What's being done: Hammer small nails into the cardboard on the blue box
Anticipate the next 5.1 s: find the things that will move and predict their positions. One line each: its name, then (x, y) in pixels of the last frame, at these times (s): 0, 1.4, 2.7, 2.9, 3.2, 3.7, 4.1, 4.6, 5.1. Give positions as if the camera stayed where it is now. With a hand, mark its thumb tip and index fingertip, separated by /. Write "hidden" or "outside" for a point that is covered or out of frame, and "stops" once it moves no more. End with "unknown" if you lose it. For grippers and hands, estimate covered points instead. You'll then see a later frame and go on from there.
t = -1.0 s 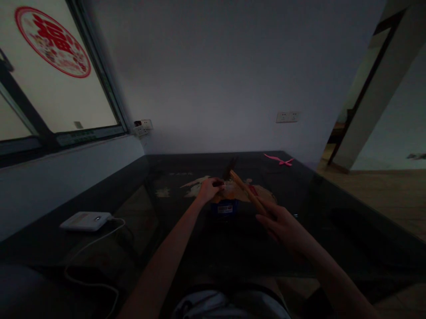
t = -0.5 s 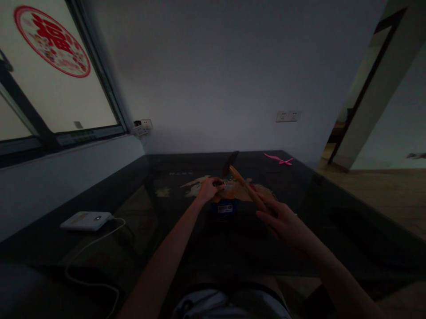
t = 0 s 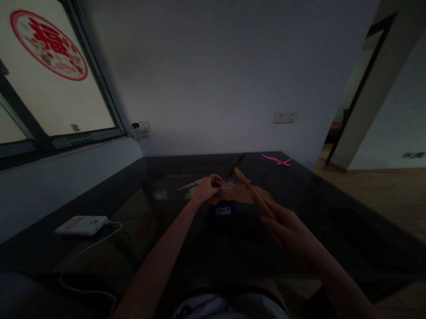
hammer with wooden handle: (249, 187) (281, 223) (278, 228) (278, 228) (275, 229) stops
small metal nail: hidden hidden hidden hidden hidden hidden hidden (222, 218) (225, 180)
left hand: (223, 189)/(222, 181) (217, 188)/(217, 181) (221, 186)/(219, 179) (222, 206)/(224, 203) (218, 224)/(219, 222) (218, 226)/(218, 225) (216, 217)/(218, 215) (220, 219)/(221, 219) (225, 178)/(224, 179)
right hand: (261, 218)/(257, 200) (302, 277)/(286, 252) (299, 278)/(283, 255) (297, 278)/(282, 255) (295, 279)/(280, 258) (298, 288)/(280, 263) (296, 288)/(282, 263) (294, 289)/(276, 260) (293, 284)/(274, 257)

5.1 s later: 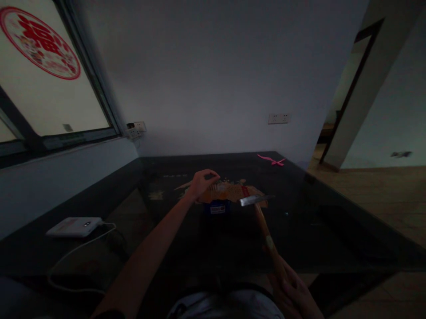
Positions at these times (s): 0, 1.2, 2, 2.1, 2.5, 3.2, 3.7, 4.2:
hammer with wooden handle: (264, 229) (259, 228) (240, 183) (237, 188) (236, 188) (238, 183) (238, 185) (237, 190)
left hand: (219, 178)/(218, 178) (219, 186)/(219, 186) stops
right hand: (282, 278)/(266, 253) (269, 260)/(264, 244) (249, 212)/(247, 194) (247, 213)/(244, 195) stops

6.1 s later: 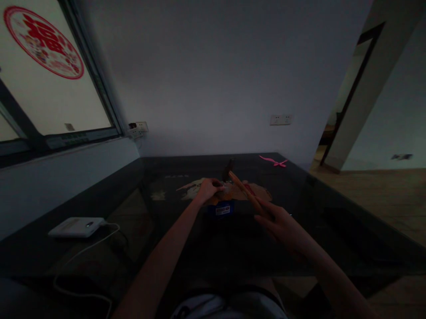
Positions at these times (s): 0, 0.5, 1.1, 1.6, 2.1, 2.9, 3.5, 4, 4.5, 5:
hammer with wooden handle: (244, 189) (245, 187) (244, 193) (244, 191) (262, 194) (282, 219) (279, 224) (277, 224) (274, 226) (275, 227)
left hand: (223, 188)/(222, 187) (223, 188)/(222, 187) (223, 189)/(222, 187) (224, 189)/(223, 187) (225, 188)/(223, 188) (221, 198)/(224, 196) (220, 219)/(220, 219) (225, 226)/(229, 225) (223, 179)/(222, 178) (224, 184)/(222, 184)
right hand: (256, 215)/(252, 197) (255, 215)/(250, 196) (255, 217)/(251, 201) (255, 217)/(250, 200) (275, 229)/(269, 210) (299, 264)/(287, 245) (295, 267)/(284, 250) (293, 267)/(283, 250) stops

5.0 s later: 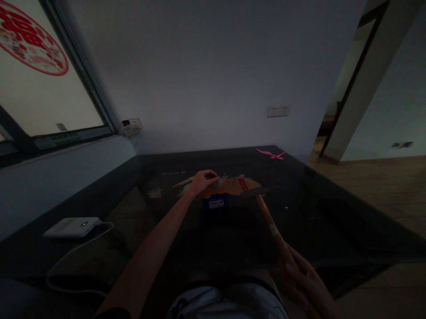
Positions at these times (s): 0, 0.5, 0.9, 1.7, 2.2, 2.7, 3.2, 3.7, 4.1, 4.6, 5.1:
hammer with wooden handle: (269, 221) (266, 219) (252, 188) (236, 181) (237, 182) (238, 178) (240, 177) (237, 181) (237, 181) (236, 185) (237, 186)
right hand: (284, 260)/(276, 243) (281, 258)/(273, 240) (261, 219)/(259, 201) (248, 205)/(241, 189) (250, 207)/(244, 190) (251, 204)/(243, 185) (253, 205)/(246, 184) (251, 207)/(245, 188) (251, 208)/(245, 189) (249, 209)/(244, 192) (251, 210)/(244, 193)

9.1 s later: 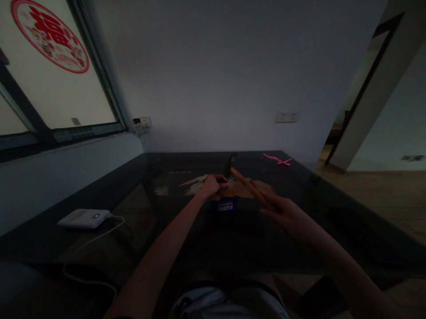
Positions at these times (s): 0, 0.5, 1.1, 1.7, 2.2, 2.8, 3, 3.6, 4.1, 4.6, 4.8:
hammer with wooden handle: (248, 183) (248, 181) (249, 186) (251, 184) (249, 182) (247, 180) (247, 180) (240, 185) (237, 182) stops
left hand: (229, 185)/(228, 184) (229, 185)/(227, 184) (228, 186)/(227, 184) (227, 185)/(227, 183) (228, 185)/(227, 183) (225, 184)/(225, 176) (224, 185)/(224, 180) (224, 185)/(223, 179) stops

